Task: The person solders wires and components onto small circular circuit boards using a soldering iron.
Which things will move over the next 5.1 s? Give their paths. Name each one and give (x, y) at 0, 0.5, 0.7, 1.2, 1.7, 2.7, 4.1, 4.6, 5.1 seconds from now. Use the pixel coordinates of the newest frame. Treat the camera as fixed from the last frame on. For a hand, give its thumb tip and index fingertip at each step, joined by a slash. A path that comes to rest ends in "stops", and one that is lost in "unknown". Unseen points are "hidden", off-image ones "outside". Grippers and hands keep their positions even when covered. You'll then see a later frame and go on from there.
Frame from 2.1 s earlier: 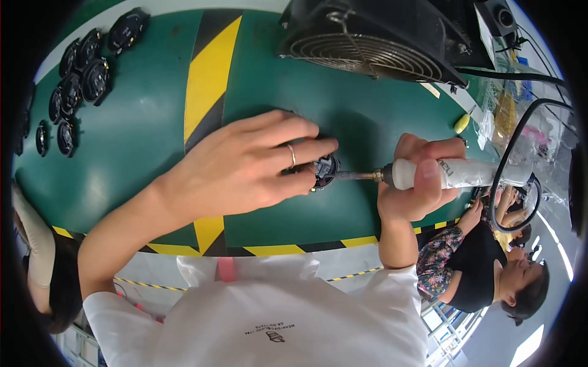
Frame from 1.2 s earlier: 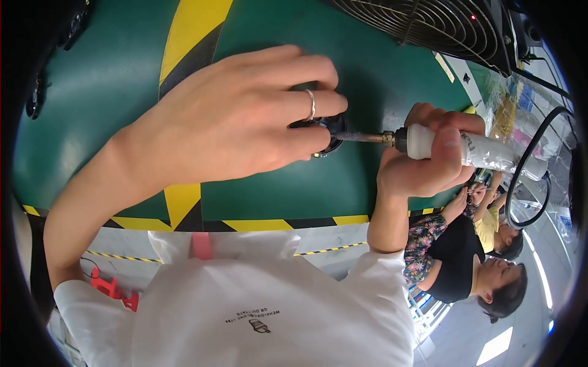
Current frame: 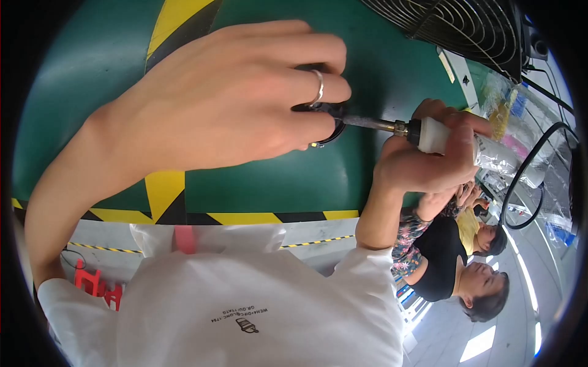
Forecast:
white-handled soldering iron: (441, 138) (442, 135) (444, 133) (435, 127) (436, 125) (430, 131) (492, 162) (452, 91) (446, 100)
round black watch case with circuit board: (319, 118) (318, 118) (319, 118) (317, 123) (318, 123) (323, 126) (429, 173) stops
left hand: (278, 137)/(299, 116) (279, 142)/(299, 116) (282, 140)/(301, 116) (295, 138)/(360, 92) (301, 143)/(367, 100) (291, 136)/(363, 96) (324, 195)/(345, 158) (107, 181)/(130, 146) (85, 34)/outside
right hand: (465, 126)/(456, 117) (467, 129)/(456, 108) (469, 128)/(456, 109) (456, 119)/(448, 95) (455, 118)/(445, 95) (454, 115)/(444, 113) (507, 154)/(498, 148) (467, 92)/(455, 86) (465, 92)/(451, 89)

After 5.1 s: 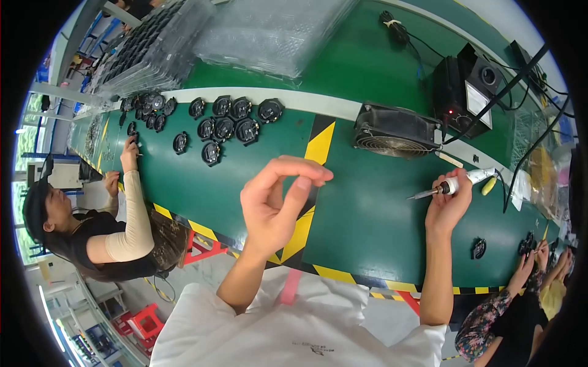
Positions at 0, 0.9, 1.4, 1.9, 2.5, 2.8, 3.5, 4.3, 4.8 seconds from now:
white-handled soldering iron: (455, 183) (453, 183) (455, 181) (454, 183) (452, 181) (452, 182) (452, 179) (470, 181) (455, 202)
round black watch case with circuit board: (247, 131) (247, 131) (248, 132) (247, 131) (256, 141) (258, 139) (337, 196) (369, 208) (371, 210)
left hand: (309, 178)/(317, 173) (247, 138)/(239, 131) (261, 142)/(253, 133) (255, 143)/(253, 134) (270, 153)/(263, 143) (271, 153)/(265, 143) (337, 213)/(337, 201) (362, 222)/(368, 208) (354, 220)/(357, 214)
right hand: (464, 170)/(456, 174) (464, 171)/(454, 170) (464, 170)/(455, 174) (462, 170)/(453, 174) (458, 169)/(451, 174) (460, 170)/(451, 174) (460, 169)/(453, 172) (483, 172)/(464, 169) (464, 191)/(455, 190)

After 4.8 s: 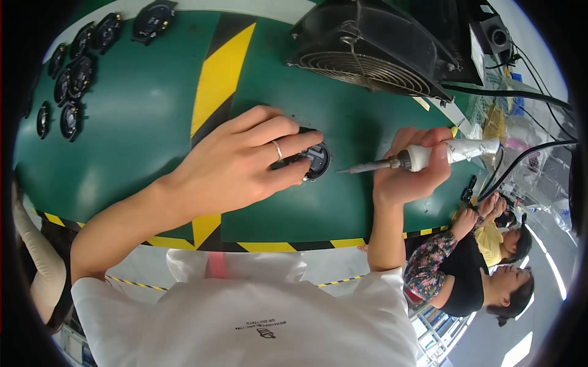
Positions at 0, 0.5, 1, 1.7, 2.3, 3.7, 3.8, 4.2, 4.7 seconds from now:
white-handled soldering iron: (430, 156) (399, 155) (399, 152) (404, 152) (411, 149) (409, 144) stops
right hand: (445, 147)/(430, 139) (411, 139)/(408, 133) (410, 136)/(404, 128) (414, 138)/(411, 128) (429, 140)/(421, 125) (423, 128)/(414, 119) (422, 127)/(414, 117) (421, 125)/(413, 113) (419, 130)/(413, 117)

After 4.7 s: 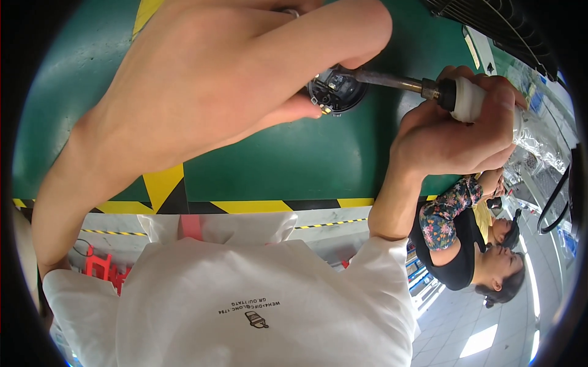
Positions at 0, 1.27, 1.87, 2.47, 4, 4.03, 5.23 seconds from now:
white-handled soldering iron: (475, 102) (472, 115) (471, 112) (521, 183) (474, 121) (472, 119) (467, 118)
round black watch case with circuit board: (337, 86) (335, 86) (331, 83) (304, 96) hidden hidden hidden
left hand: (276, 107)/(328, 40) (306, 106)/(362, 45) (315, 104)/(361, 40) (262, 128)/(308, 70) (296, 108)/(325, 83) (297, 109)/(325, 84) (291, 113)/(315, 85)
right hand: (494, 91)/(485, 72) (498, 112)/(495, 91) (499, 104)/(486, 89) (540, 199)/(538, 175) (498, 107)/(488, 97) (495, 105)/(487, 97) (487, 101)/(480, 92)

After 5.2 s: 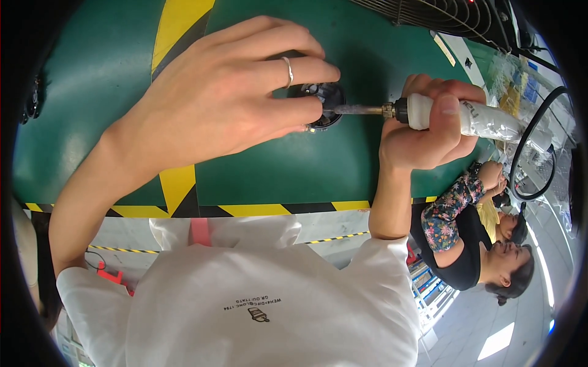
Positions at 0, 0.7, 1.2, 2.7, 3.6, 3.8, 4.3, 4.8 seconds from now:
white-handled soldering iron: (432, 113) (437, 109) (436, 106) (436, 106) (429, 105) (482, 127) (502, 155) (495, 146)
round black watch case with circuit board: (320, 105) (320, 106) (320, 106) (312, 109) (309, 109) (315, 105) (408, 130) hidden
left hand: (281, 128)/(297, 104) (292, 125)/(313, 101) (292, 124)/(315, 98) (307, 111)/(336, 67) (300, 119)/(333, 73) (284, 124)/(322, 76) (313, 126)/(334, 35) unknown
right hand: (447, 93)/(443, 87) (458, 95)/(452, 83) (455, 88)/(450, 77) (457, 88)/(449, 78) (456, 90)/(448, 77) (504, 126)/(493, 105) (519, 158)/(512, 148) (511, 145)/(509, 128)

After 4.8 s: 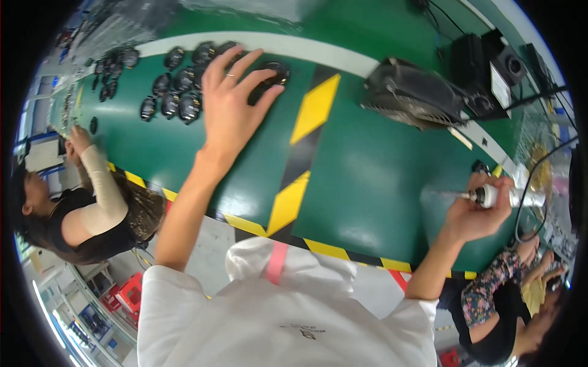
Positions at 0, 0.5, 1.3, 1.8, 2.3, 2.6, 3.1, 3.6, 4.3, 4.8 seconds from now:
white-handled soldering iron: (496, 196) (470, 197) (443, 182) (441, 178) (444, 177) (450, 172) (447, 172) (450, 175) (442, 170) (444, 171)
round black watch case with circuit board: (270, 79) (375, 175) stops
left hand: (274, 89)/(269, 75) (358, 191)/(367, 178) (362, 182)/(371, 166) (362, 181)/(370, 163) (358, 181)/(367, 164) (354, 181)/(363, 165) (357, 185)/(370, 168) (360, 181)/(366, 170) (356, 180)/(357, 171) (357, 181)/(363, 168)
right hand: (509, 190)/(505, 177) (481, 190)/(474, 184) (453, 168)/(452, 164) (451, 166)/(452, 159) (454, 164)/(452, 157) (458, 161)/(459, 154) (455, 158)/(454, 151) (448, 163)/(460, 157) (454, 156)/(446, 155) (453, 156)/(448, 153)

